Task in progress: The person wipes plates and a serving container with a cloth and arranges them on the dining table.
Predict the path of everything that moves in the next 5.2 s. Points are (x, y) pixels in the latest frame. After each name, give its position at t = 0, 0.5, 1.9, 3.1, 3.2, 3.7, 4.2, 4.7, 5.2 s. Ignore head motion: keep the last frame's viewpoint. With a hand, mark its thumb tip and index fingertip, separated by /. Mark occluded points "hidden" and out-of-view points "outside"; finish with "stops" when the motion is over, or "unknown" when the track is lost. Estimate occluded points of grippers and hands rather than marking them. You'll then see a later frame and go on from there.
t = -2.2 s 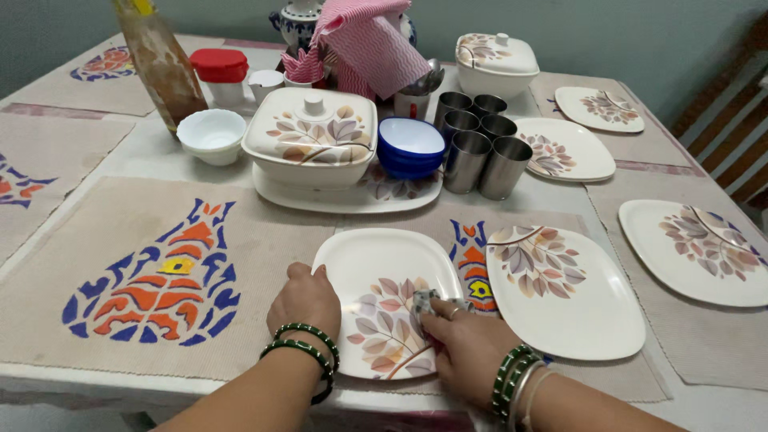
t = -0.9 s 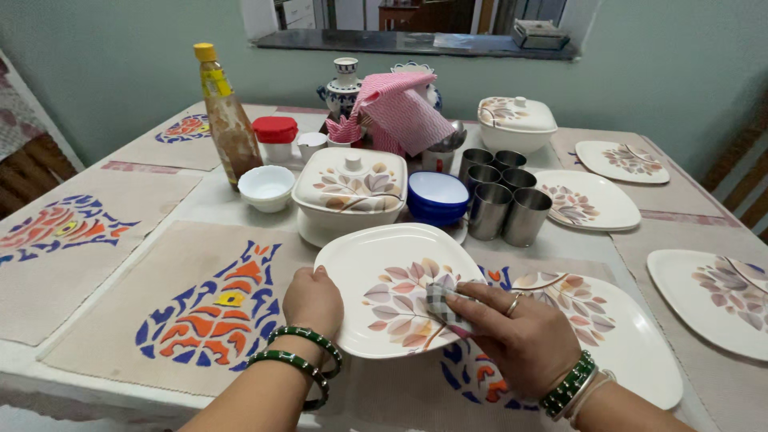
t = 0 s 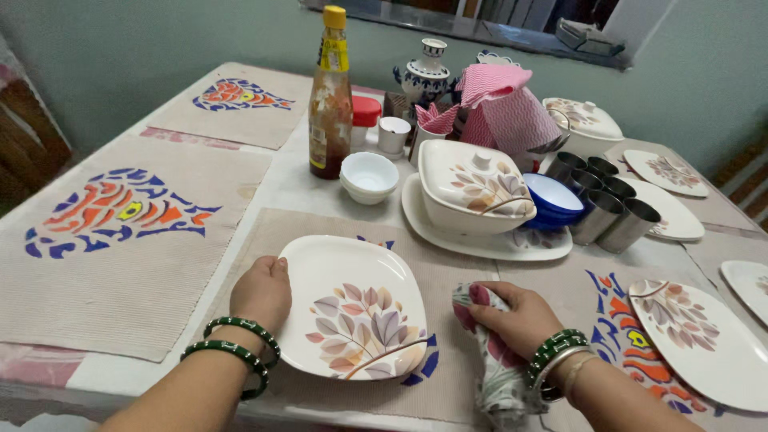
white leaf-patterned plate: (350, 307) (342, 312) (517, 308) stops
white leaf-patterned plate: (708, 346) (708, 346) (697, 354) (766, 338) (720, 340) outside (721, 280) (736, 283) (701, 278)
grey checked cloth with pink flowers: (494, 354) (434, 364) outside (746, 359) (755, 379) outside outside outside outside
left hand: (281, 260)/(280, 267) (286, 270)/(285, 280) (658, 375)/(644, 384) outside/(747, 296) outside/(755, 294) outside/(763, 297) (697, 227)/(678, 262) (733, 216)/(704, 250) (657, 221)/(638, 231)
right hand: (475, 308)/(476, 292) (414, 316)/(423, 301) outside (754, 300)/(743, 281) (751, 316)/(741, 309) outside (735, 327)/(736, 275) outside/(761, 242) (764, 314)/(737, 279)

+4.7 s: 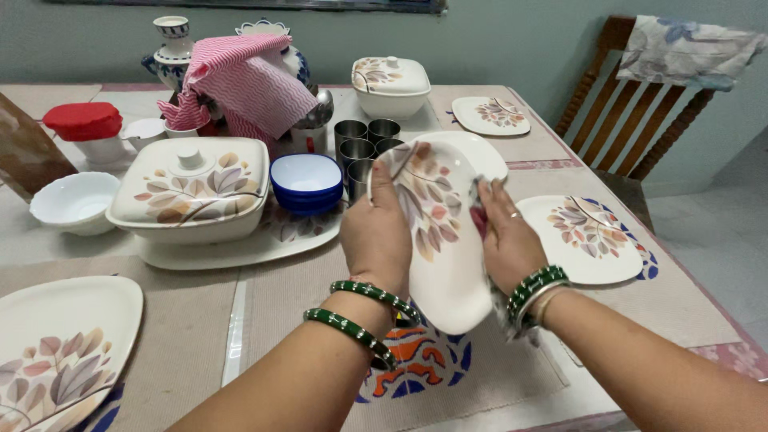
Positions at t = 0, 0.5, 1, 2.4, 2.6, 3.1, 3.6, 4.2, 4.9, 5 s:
white leaf-patterned plate: (438, 234) (413, 233) (469, 251) (431, 302) (443, 280) (427, 276) (434, 271) (411, 282) (472, 278) (461, 281)
grey checked cloth with pink flowers: (494, 258) (493, 357) (559, 240) (436, 185) (485, 255) (483, 253) (475, 246) (433, 231) (541, 327) (542, 329)
left hand: (383, 162)/(404, 201) (353, 178)/(367, 189) (449, 220)/(442, 203) (457, 283)/(444, 258) (445, 279)/(453, 247) (452, 239)/(444, 240) (427, 226)/(419, 249) (366, 220)/(384, 254) (459, 327)/(424, 318) (439, 337)/(412, 321)
right hand: (489, 225)/(480, 178) (441, 269)/(425, 231) (554, 178)/(584, 149) (423, 180)/(433, 171) (490, 166)/(486, 183) (499, 172)/(496, 188) (483, 204)/(487, 205) (427, 240)/(450, 210) (513, 240)/(504, 245) (519, 257)/(505, 267)

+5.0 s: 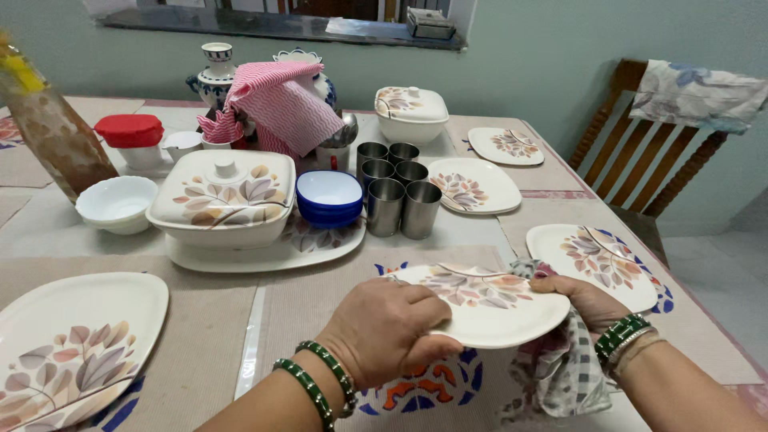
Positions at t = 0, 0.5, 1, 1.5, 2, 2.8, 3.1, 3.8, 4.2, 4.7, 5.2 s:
white leaf-patterned plate: (478, 305) (439, 276) (401, 288) (424, 324) (409, 326) (384, 310) stops
grey checked cloth with pink flowers: (558, 358) (482, 357) (535, 335) (521, 360) (508, 359) (468, 331) (458, 321) (501, 280) (533, 275) (538, 273) (549, 280)
left hand: (459, 348)/(432, 333) (380, 274)/(350, 307) (324, 286)/(330, 261) (349, 313)/(344, 302) (335, 325)/(338, 302) (466, 295)/(443, 295) (455, 265)/(442, 291) (457, 236)/(458, 257) (499, 185)/(505, 207) (525, 192)/(515, 216) (543, 203)/(532, 223)
right hand: (537, 284)/(522, 293) (498, 294)/(483, 290) (501, 279)/(503, 298) (476, 320)/(486, 316) (469, 332)/(474, 318) (463, 266)/(462, 287) (513, 273)/(508, 281) (552, 234)/(539, 236) (559, 201)/(521, 219) (537, 220)/(530, 227) (561, 215)/(551, 226)

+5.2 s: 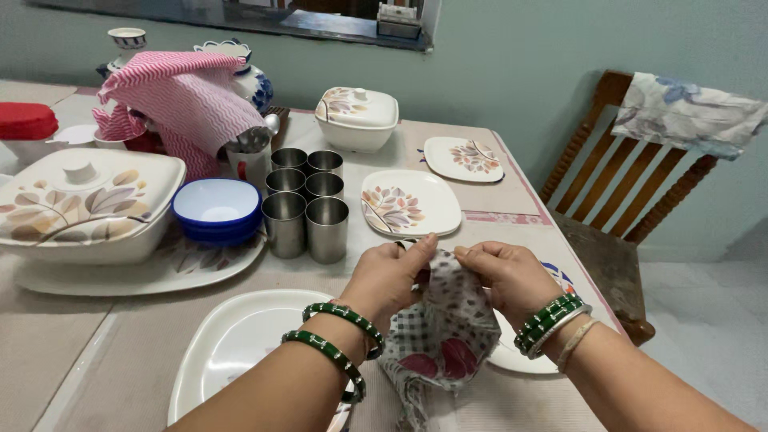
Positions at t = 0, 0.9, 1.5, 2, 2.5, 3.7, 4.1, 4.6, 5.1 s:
white leaf-patterned plate: (410, 203) (410, 203) (410, 203) (404, 212) (406, 215) (425, 356) (424, 379) (428, 381) (432, 379)
grey checked cloth with pink flowers: (438, 330) (437, 288) (480, 301) (474, 313) (471, 313) (390, 352) (412, 360) (428, 364) (473, 361)
left hand: (431, 237)/(426, 259) (406, 197)/(430, 199) (411, 229)/(407, 244) (388, 235)/(376, 244) (389, 228)/(389, 233) (375, 355)/(372, 353) (376, 342)/(381, 342) (398, 335)/(393, 356) (410, 358)/(403, 356)
right hand: (462, 250)/(455, 261) (462, 282)/(443, 277) (486, 244)/(487, 242) (460, 282)/(475, 259) (458, 283)/(473, 260) (397, 409)/(395, 346) (437, 400)/(434, 353) (433, 361)/(439, 326) (476, 332)/(480, 290)

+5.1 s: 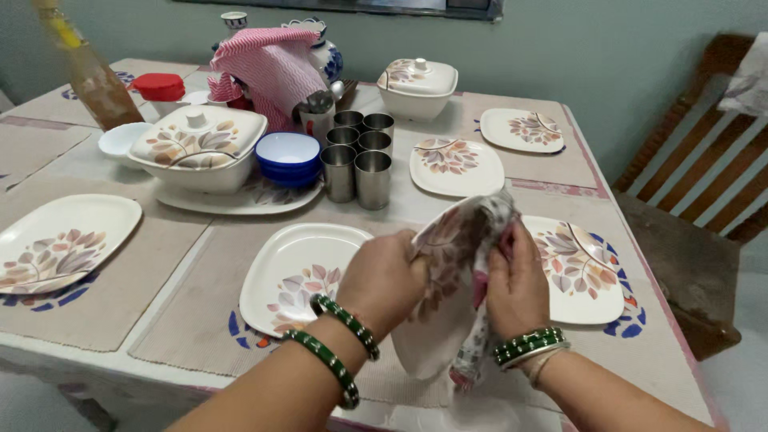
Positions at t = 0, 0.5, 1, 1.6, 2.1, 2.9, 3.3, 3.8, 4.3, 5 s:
white leaf-patterned plate: (444, 286) (441, 287) (443, 290) (441, 287) (429, 272) (415, 283) (400, 268) (385, 265) (378, 237) (371, 250)
grey checked cloth with pink flowers: (486, 282) (469, 252) (477, 238) (442, 221) (468, 253) (419, 218) (445, 280) (393, 270) (345, 246) (384, 259)
left hand: (423, 256)/(419, 258) (432, 263)/(428, 258) (434, 266)/(427, 215) (430, 242)/(427, 236) (399, 271)/(393, 251) (407, 244)/(397, 240) (379, 234)/(381, 223) (353, 218)/(363, 228) (299, 202)/(336, 214) (295, 221)/(325, 227)
right hand: (492, 256)/(502, 222) (482, 181)/(484, 184) (505, 164)/(491, 176) (448, 163)/(457, 164) (498, 189)/(488, 217) (419, 170)/(427, 161) (451, 240)/(464, 216) (381, 255)/(381, 217) (342, 282)/(321, 240) (377, 284)/(373, 247)

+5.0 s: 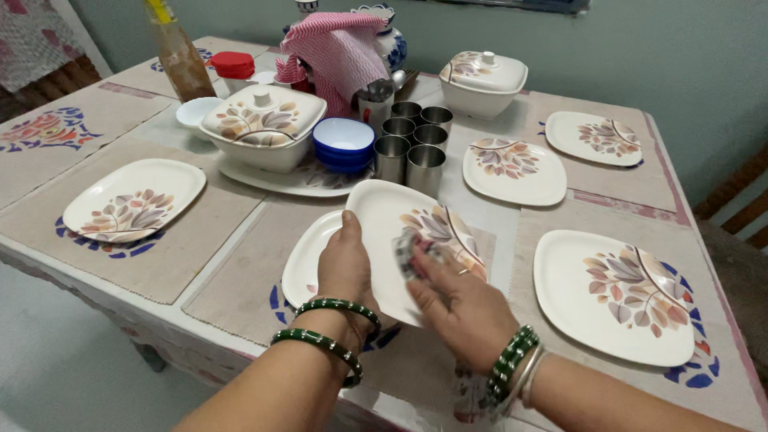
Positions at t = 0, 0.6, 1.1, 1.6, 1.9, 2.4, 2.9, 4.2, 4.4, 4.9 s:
white leaf-patterned plate: (414, 252) (361, 225) (203, 226) (130, 247) (109, 199) (36, 142) outside (40, 62) (27, 69) outside
grey checked cloth with pink flowers: (426, 264) (454, 223) (247, 181) (208, 224) (277, 186) outside (67, 117) (52, 114) (19, 123) outside
left hand: (343, 213)/(371, 223) (277, 176)/(288, 196) (156, 191)/(181, 179) (126, 229)/(160, 194) (78, 198)/(132, 152) (17, 111)/(49, 98) outside outside/(38, 65) (8, 46)/(38, 60) (2, 64)/(32, 78)
right hand: (415, 288)/(416, 249) (408, 181)/(408, 138) (240, 167)/(254, 122) (194, 144)/(216, 153) (270, 108)/(289, 134) outside (37, 61)/(64, 69) (57, 42)/(80, 59) (19, 58)/(51, 70) outside

